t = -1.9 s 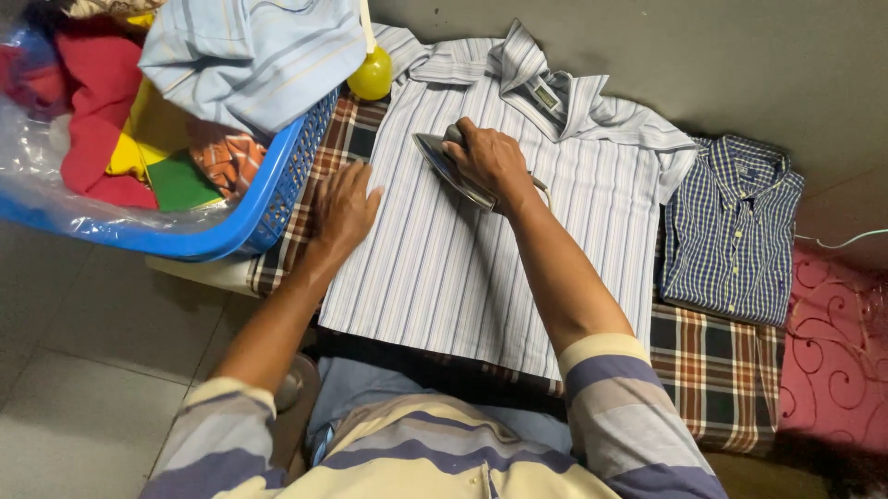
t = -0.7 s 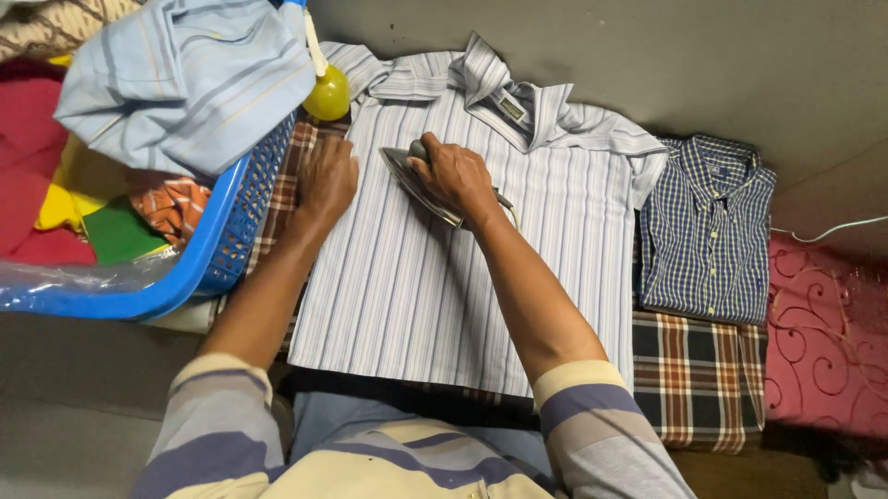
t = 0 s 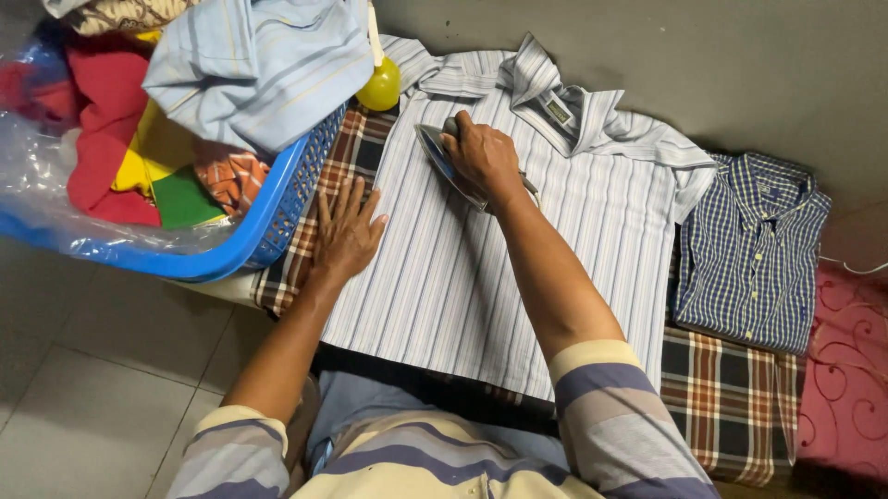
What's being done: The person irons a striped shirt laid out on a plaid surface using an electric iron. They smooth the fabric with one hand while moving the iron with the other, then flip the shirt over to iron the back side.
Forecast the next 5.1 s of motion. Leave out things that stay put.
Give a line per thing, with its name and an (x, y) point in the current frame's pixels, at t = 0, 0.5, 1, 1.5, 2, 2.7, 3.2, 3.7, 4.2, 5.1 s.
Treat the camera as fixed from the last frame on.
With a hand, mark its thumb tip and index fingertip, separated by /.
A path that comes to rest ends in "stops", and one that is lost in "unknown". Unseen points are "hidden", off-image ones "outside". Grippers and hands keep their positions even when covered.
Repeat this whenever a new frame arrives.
grey electric iron: (455, 164) (443, 162) (442, 165) (436, 192) (430, 219) (420, 255) (416, 280) (419, 312) (412, 292) (442, 351)
left hand: (386, 217)/(377, 192) (385, 218)/(377, 192) (384, 218)/(376, 192) (382, 215)/(373, 194) (358, 262)/(354, 242) (340, 291)/(339, 276) (337, 281)/(339, 272) (346, 273)/(348, 260) (333, 273)/(336, 264) (381, 278)/(389, 264)
right hand: (440, 136)/(459, 131) (426, 140)/(445, 133) (424, 137)/(442, 131) (419, 171)/(435, 162) (413, 203)/(426, 190) (403, 244)/(416, 230) (401, 276)/(415, 262) (405, 313)/(418, 295) (394, 285)/(411, 270) (428, 356)/(440, 339)

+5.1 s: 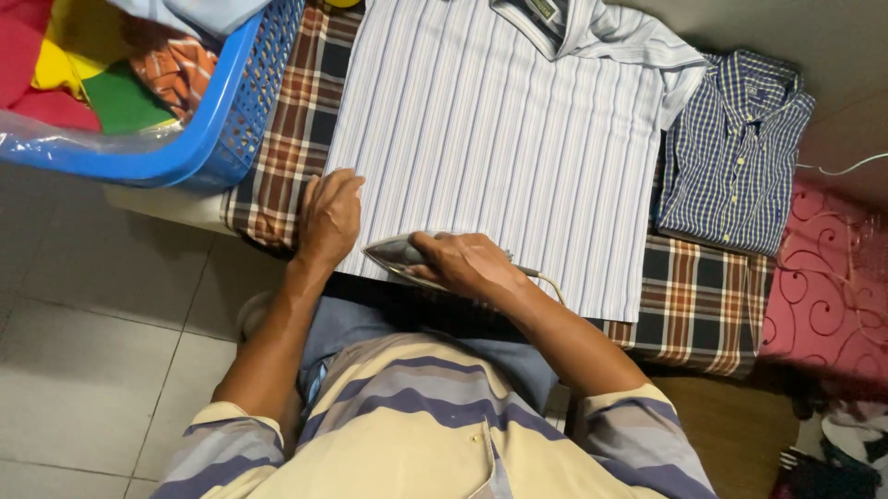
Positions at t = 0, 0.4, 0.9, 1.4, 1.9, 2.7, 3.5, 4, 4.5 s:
grey electric iron: (423, 262) (478, 297) (568, 232) (564, 154) (559, 135) (560, 158) (572, 169) (578, 181) (591, 163)
left hand: (355, 196)/(363, 181) (415, 212)/(422, 197) (507, 265)/(500, 223) (503, 272)/(505, 227) stops
right hand: (409, 267)/(421, 251) (475, 301)/(484, 286) (561, 209)/(577, 200) (563, 125)/(581, 117) (556, 100)/(575, 97) (561, 119)/(577, 126) (579, 126)/(590, 135) (593, 138)/(590, 132) (610, 118)/(607, 117)

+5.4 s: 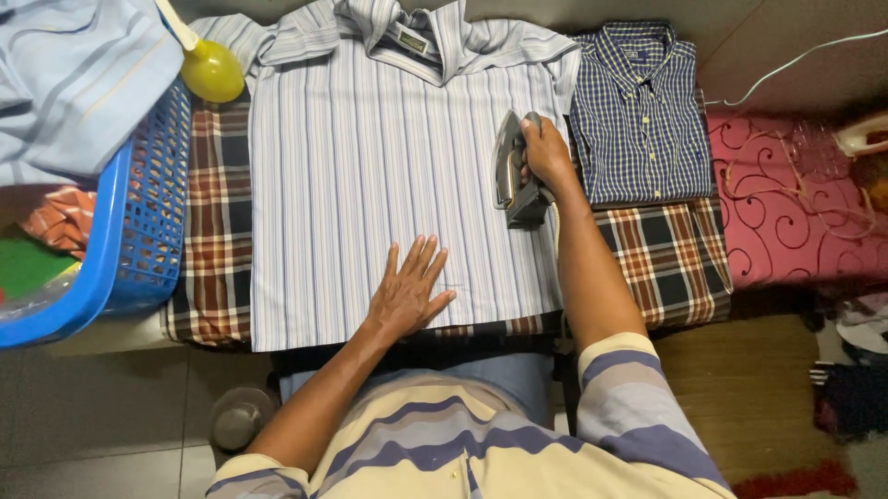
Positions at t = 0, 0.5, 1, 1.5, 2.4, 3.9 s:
grey electric iron: (520, 168) (519, 169) (525, 170) (531, 170) (545, 177) (555, 183)
left hand: (456, 293)/(445, 252) (456, 293)/(444, 252) (457, 293)/(444, 252) (456, 292)/(445, 253) (455, 292)/(444, 253) (487, 309)/(482, 269)
right hand: (526, 124)/(527, 124) (532, 126)/(532, 121) (536, 128)/(535, 122) (546, 129)/(539, 128) (566, 135)/(562, 135) (571, 142)/(565, 142)

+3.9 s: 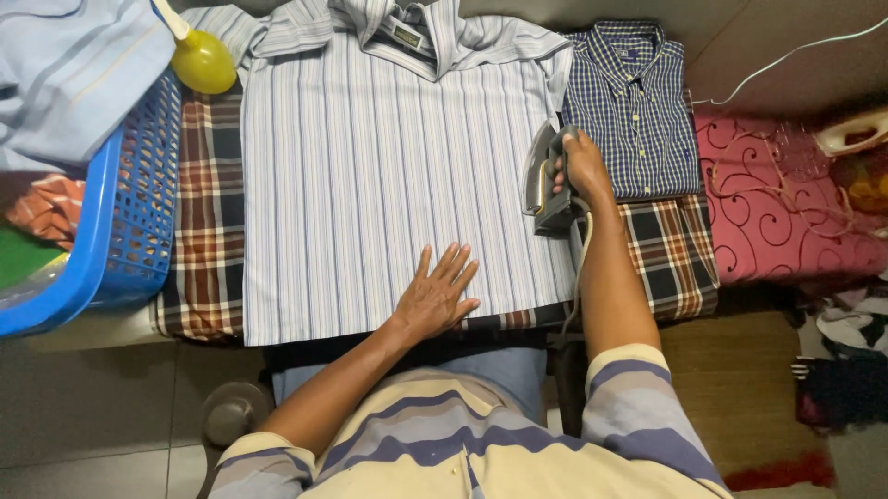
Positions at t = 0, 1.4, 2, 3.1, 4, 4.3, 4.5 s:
grey electric iron: (549, 179) (547, 178) (546, 173) (518, 158) (541, 167) stops
right hand: (566, 137)/(559, 138) (566, 138)/(561, 136) (560, 133)/(556, 131) (523, 116)/(519, 112) (565, 124)/(558, 130) (567, 133)/(558, 140) (568, 131)/(562, 134)

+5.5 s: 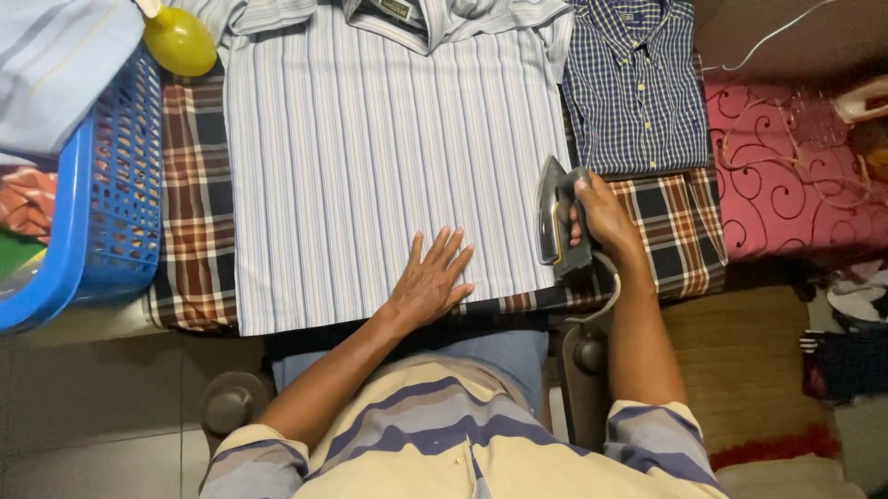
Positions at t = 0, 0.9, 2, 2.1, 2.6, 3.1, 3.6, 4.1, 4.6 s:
grey electric iron: (563, 219) (526, 164) (534, 137) (539, 138) (524, 143) (487, 132) (450, 123) (426, 123) (423, 158)
left hand: (475, 286)/(472, 248) (297, 195)/(270, 170) (277, 192)/(252, 169) stops
right hand: (578, 184)/(574, 177) (519, 138)/(523, 115) (536, 89)/(558, 90) (546, 90)/(571, 89) (512, 104)/(530, 101) (469, 96)/(486, 88) (431, 92)/(444, 80) (405, 93)/(425, 89) (407, 142)/(415, 130)

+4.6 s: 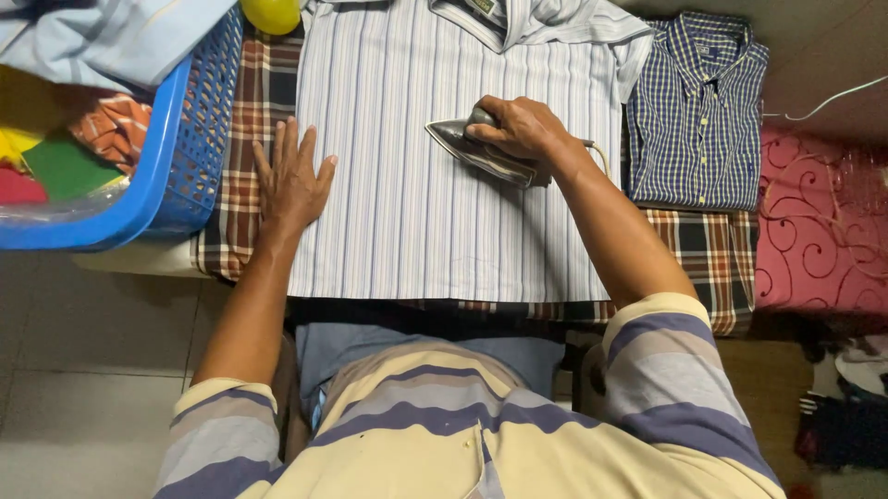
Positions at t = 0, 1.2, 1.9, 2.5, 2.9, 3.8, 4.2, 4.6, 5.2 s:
grey electric iron: (481, 148) (476, 263) (439, 200) (417, 134) (419, 131) (408, 111) (407, 116) (412, 105) (419, 86)
left hand: (335, 157)/(312, 131) (335, 159)/(312, 132) (325, 125)/(303, 100) (324, 123)/(305, 101) stops
right hand: (471, 130)/(478, 120) (468, 273)/(479, 257) (425, 184)/(439, 173) (389, 96)/(410, 87) (405, 105)/(402, 79) (395, 67)/(410, 52) (419, 68)/(436, 60) (434, 57)/(457, 50) (407, 42)/(416, 21)

